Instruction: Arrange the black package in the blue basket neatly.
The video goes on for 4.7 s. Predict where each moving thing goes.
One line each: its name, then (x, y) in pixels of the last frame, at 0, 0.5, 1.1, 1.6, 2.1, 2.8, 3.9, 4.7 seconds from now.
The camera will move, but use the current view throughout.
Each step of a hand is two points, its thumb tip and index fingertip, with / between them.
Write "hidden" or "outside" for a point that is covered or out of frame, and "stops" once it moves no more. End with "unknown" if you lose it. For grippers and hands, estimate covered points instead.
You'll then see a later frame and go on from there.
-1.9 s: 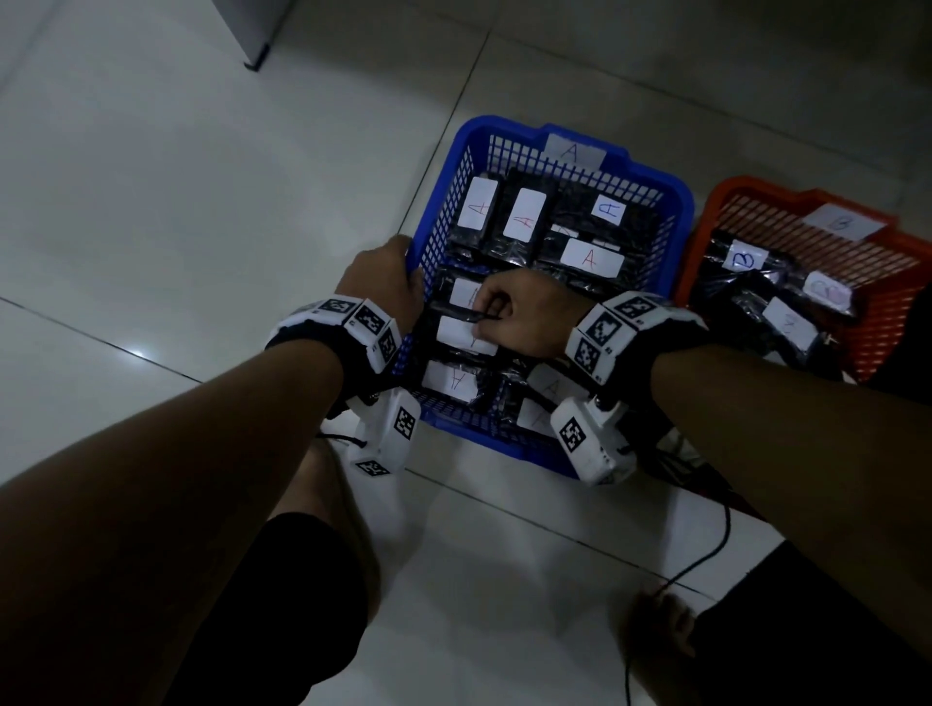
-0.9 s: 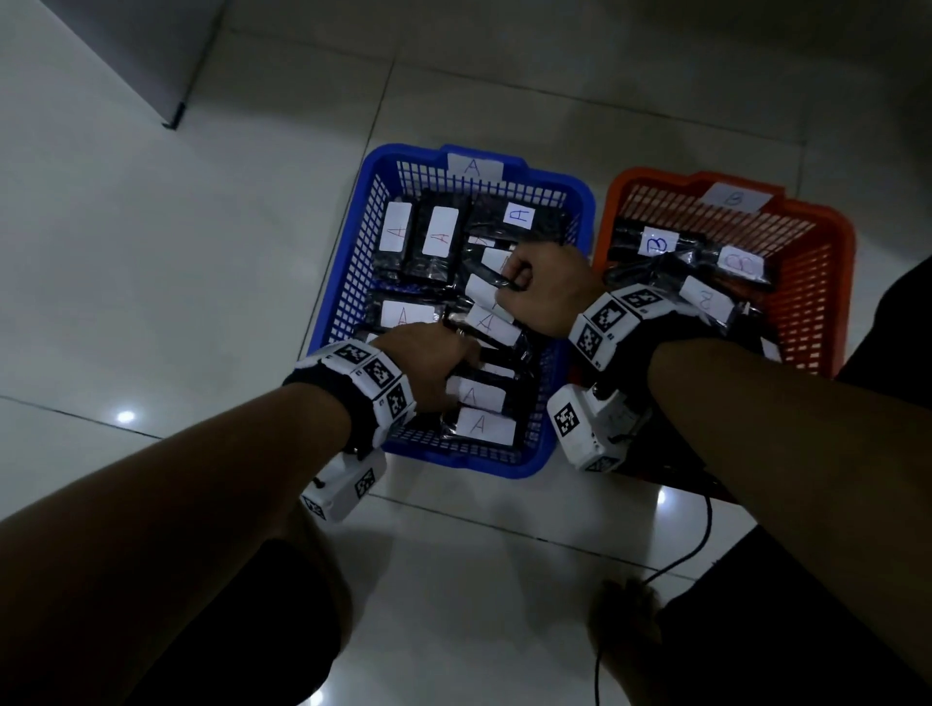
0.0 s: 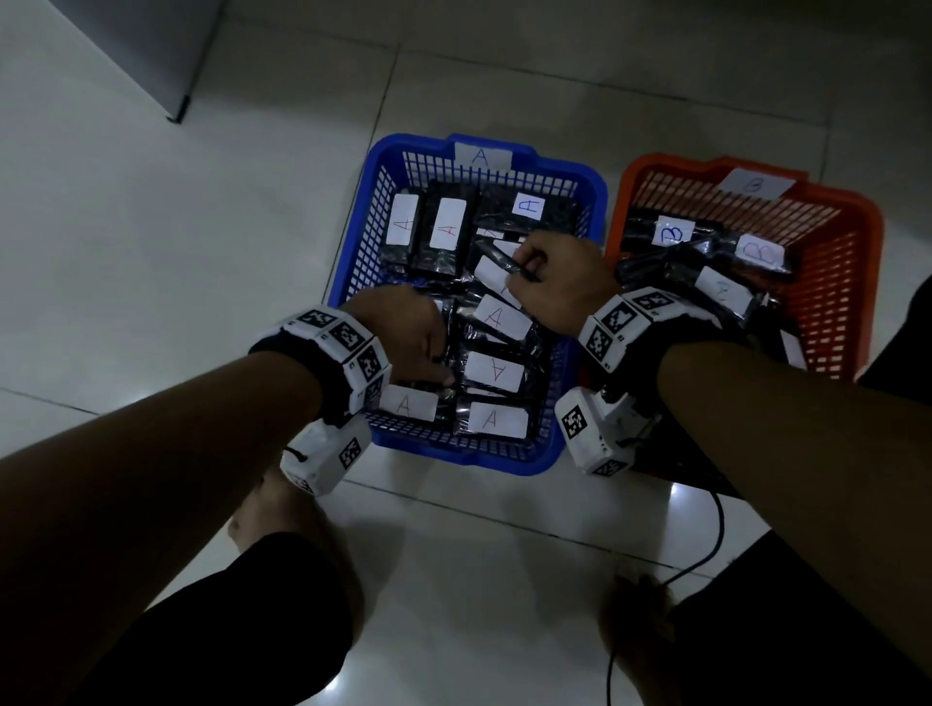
black package labelled A: (502, 271) (524, 257) (537, 245) (550, 250) (529, 291) (499, 277) (482, 272) (508, 284)
black package labelled A: (509, 261) (509, 261) (509, 261) (509, 257) (516, 251) (505, 240) (505, 240) (515, 243)
left hand: (457, 377)/(439, 360) (496, 337)/(497, 322) (506, 334)/(498, 306) (481, 275)/(500, 246) (489, 265)/(502, 225) (389, 240)/(346, 185) (389, 237)/(355, 183) (477, 255)/(487, 233)
right hand: (508, 275)/(514, 267) (531, 259)/(534, 239) (547, 251)/(546, 228) (572, 254)/(555, 231) (521, 306)/(523, 263) (497, 297)/(502, 257) (491, 262)/(492, 242) (504, 298)/(500, 263)

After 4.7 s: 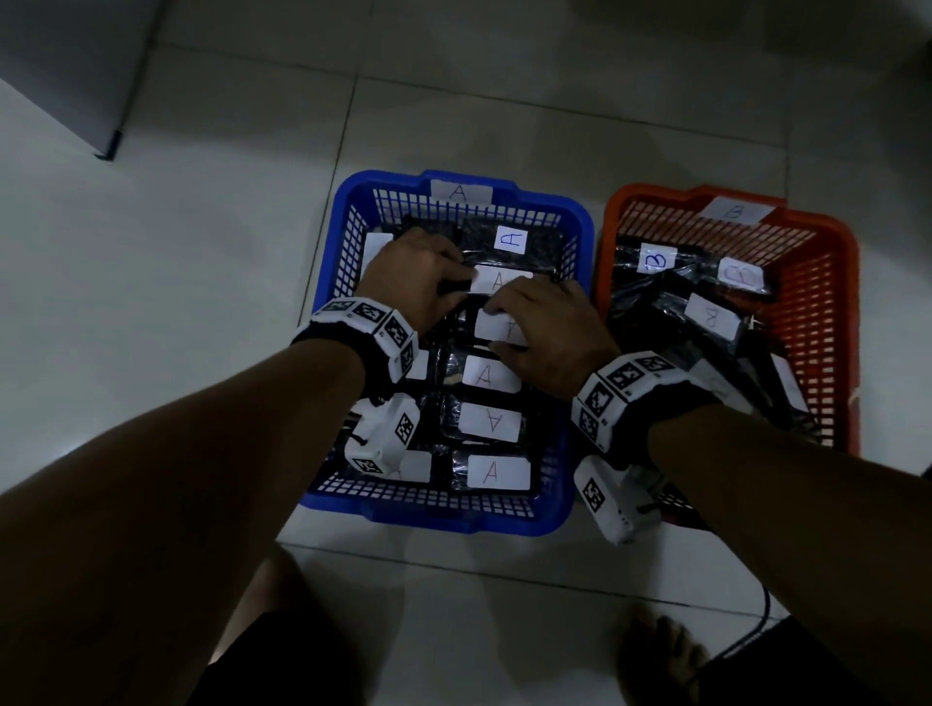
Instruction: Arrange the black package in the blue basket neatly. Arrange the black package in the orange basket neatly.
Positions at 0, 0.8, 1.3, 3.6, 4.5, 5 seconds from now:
black package labelled A: (498, 326) (485, 324) (482, 336) hidden hidden hidden
black package with faint B label: (741, 274) (741, 274) (741, 274) (741, 274) (760, 267) (800, 262)
left hand: (461, 296)/(470, 272) (430, 313)/(438, 286) (368, 302)/(335, 230) unknown
right hand: (495, 341)/(488, 304) (485, 340)/(475, 315) (481, 352)/(473, 319) (743, 325)/(738, 296) (809, 261)/(803, 237) (855, 259)/(855, 239)

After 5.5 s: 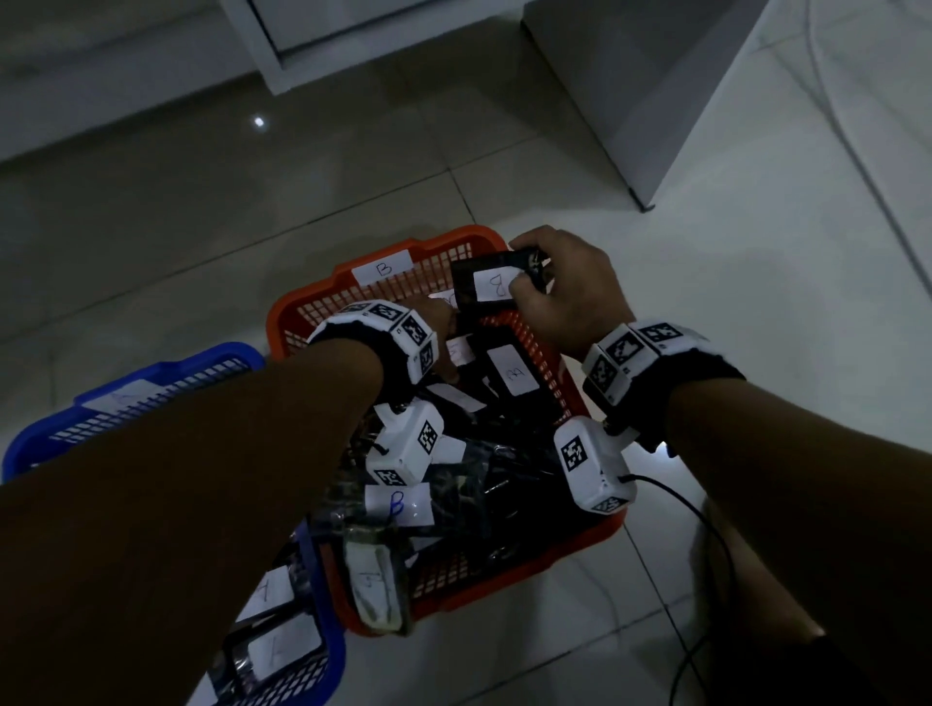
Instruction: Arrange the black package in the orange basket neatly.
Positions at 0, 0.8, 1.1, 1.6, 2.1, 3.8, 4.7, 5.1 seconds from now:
black package with faint B label: (497, 282) (446, 329) (443, 333) (450, 330) hidden (452, 340) (462, 347) (462, 347)
black package labelled B: (459, 351) (377, 332) (384, 342) (389, 346) (392, 344) (376, 346) (432, 316) (461, 299)
left hand: (456, 372)/(447, 329) (371, 363)/(352, 347) (375, 362)/(366, 353) (381, 352)/(367, 345) (384, 349)/(370, 340) (364, 343)/(365, 348) (429, 312)/(427, 289) (455, 303)/(467, 276)
right hand: (516, 275)/(512, 249) (469, 303)/(459, 298) (461, 323)/(466, 274) unknown

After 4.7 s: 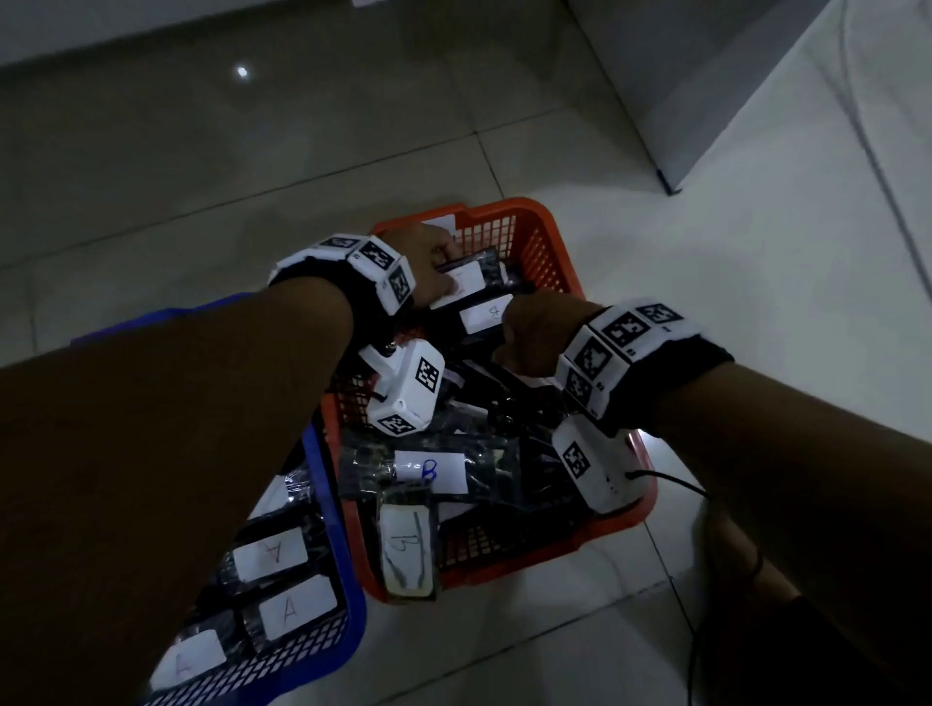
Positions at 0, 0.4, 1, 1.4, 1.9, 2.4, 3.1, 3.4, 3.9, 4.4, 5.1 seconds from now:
small black package with blue B: hidden hidden (397, 304) hidden hidden hidden hidden hidden hidden (428, 358) (388, 315)
black package labelled B: (460, 282) (495, 267) (482, 275) hidden hidden hidden (465, 289) (467, 285) (474, 280) (482, 277) hidden
black package with red B: hidden hidden (526, 387) (419, 299) (388, 296) (378, 303) (395, 296) (406, 298) (410, 294) hidden hidden
left hand: (459, 278)/(457, 254) (488, 270)/(500, 244) (375, 245)/(372, 235) (374, 244)/(377, 238) (358, 246)/(368, 234) (360, 246)/(369, 235) (418, 320)/(404, 283) (403, 310)/(410, 279) (443, 311)/(429, 299) (429, 360)/(430, 346) (376, 319)/(375, 289)
right hand: (495, 349)/(512, 336) (500, 363)/(515, 348) (500, 396)/(510, 370) (416, 292)/(408, 274) (403, 310)/(395, 269) (413, 326)/(399, 283) (454, 305)/(449, 271) (466, 300)/(453, 264) (484, 292)/(475, 274) (494, 370)/(504, 372) (496, 300)/(483, 286)

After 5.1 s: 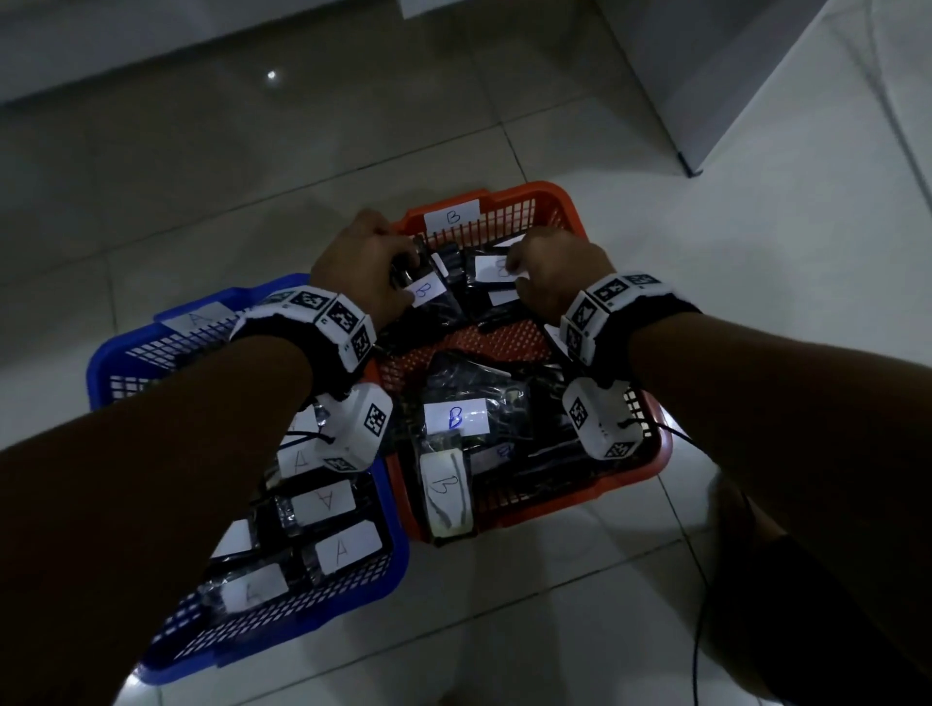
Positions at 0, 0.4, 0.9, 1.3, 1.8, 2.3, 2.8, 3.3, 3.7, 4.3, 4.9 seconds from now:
long black package with blue B: (456, 418) (456, 418) (455, 429) (509, 287) (493, 299) (493, 299) (493, 299) (493, 299) hidden hidden hidden
yellow-edged package labelled B: (446, 491) (446, 491) (446, 491) (446, 491) (446, 491) (446, 491) (446, 491) (446, 491) (446, 491) (446, 497) (443, 290)
wide black package labelled B: (492, 456) (492, 456) (492, 456) (492, 456) (492, 456) (492, 456) (492, 456) (486, 446) (466, 327) (433, 347) (433, 347)
left hand: (413, 295)/(412, 268) (409, 349)/(402, 329) (445, 302)/(454, 259) (469, 341)/(458, 323) (467, 368)/(468, 328) (465, 335)/(448, 324) (459, 392)/(461, 384) (433, 295)/(432, 261) (454, 447)/(431, 425) (430, 501)/(449, 460) (443, 300)/(426, 258)
right hand: (522, 276)/(510, 264) (491, 311)/(488, 307) (477, 416)/(493, 380) (541, 291)/(552, 272) (531, 367)/(542, 358) (517, 280)/(511, 285) (506, 321)/(501, 311) (493, 427)/(490, 411) (496, 284)/(493, 282) (510, 282)/(514, 285) (510, 420)/(500, 405)

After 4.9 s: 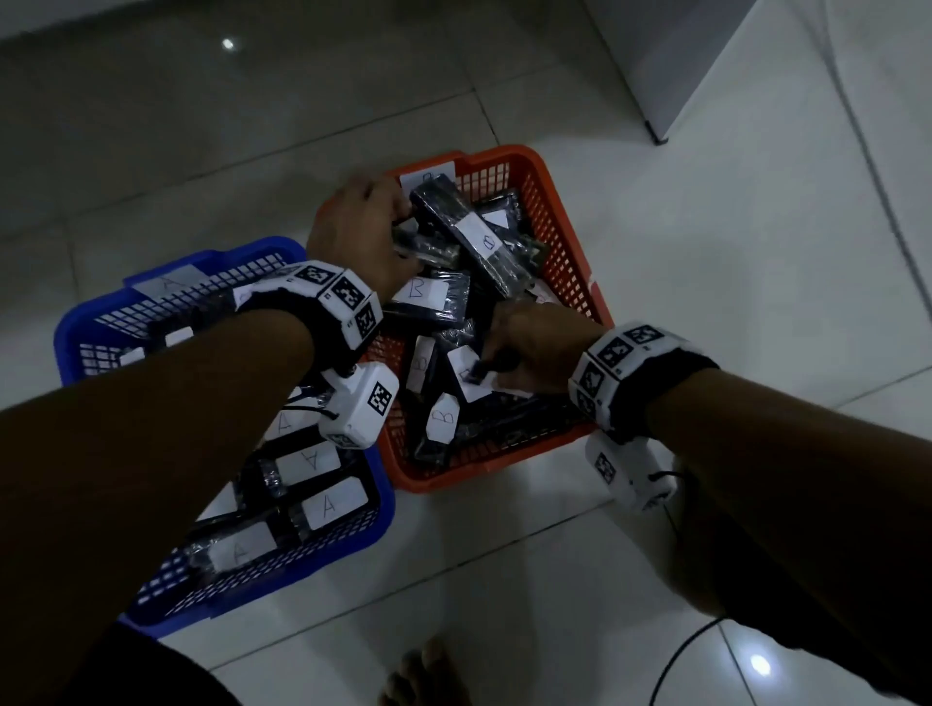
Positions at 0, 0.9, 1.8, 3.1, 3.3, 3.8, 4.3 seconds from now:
yellow-edged package labelled B: (422, 247) (414, 232) (416, 229) hidden hidden (408, 236) (408, 236)
long glossy black package labelled B: (476, 236) (471, 202) (485, 218) (485, 218) (485, 218) (485, 218) hidden
slim black package labelled B: (441, 421) (441, 421) (441, 421) (441, 421) (441, 421) (455, 405) (410, 287)
shiny black package with red B: hidden hidden hidden hidden hidden (523, 311) (488, 210)
left hand: (422, 258)/(404, 217) (460, 376)/(474, 356) (406, 253)/(400, 238) (454, 289)/(429, 238) (439, 283)/(414, 222) (454, 421)/(440, 398) (410, 301)/(409, 268)
right hand: (490, 374)/(480, 361) (487, 226)/(495, 202) (524, 335)/(514, 322) (506, 349)/(503, 355) (510, 413)/(517, 404) (510, 271)/(505, 282) (490, 211)/(490, 172)

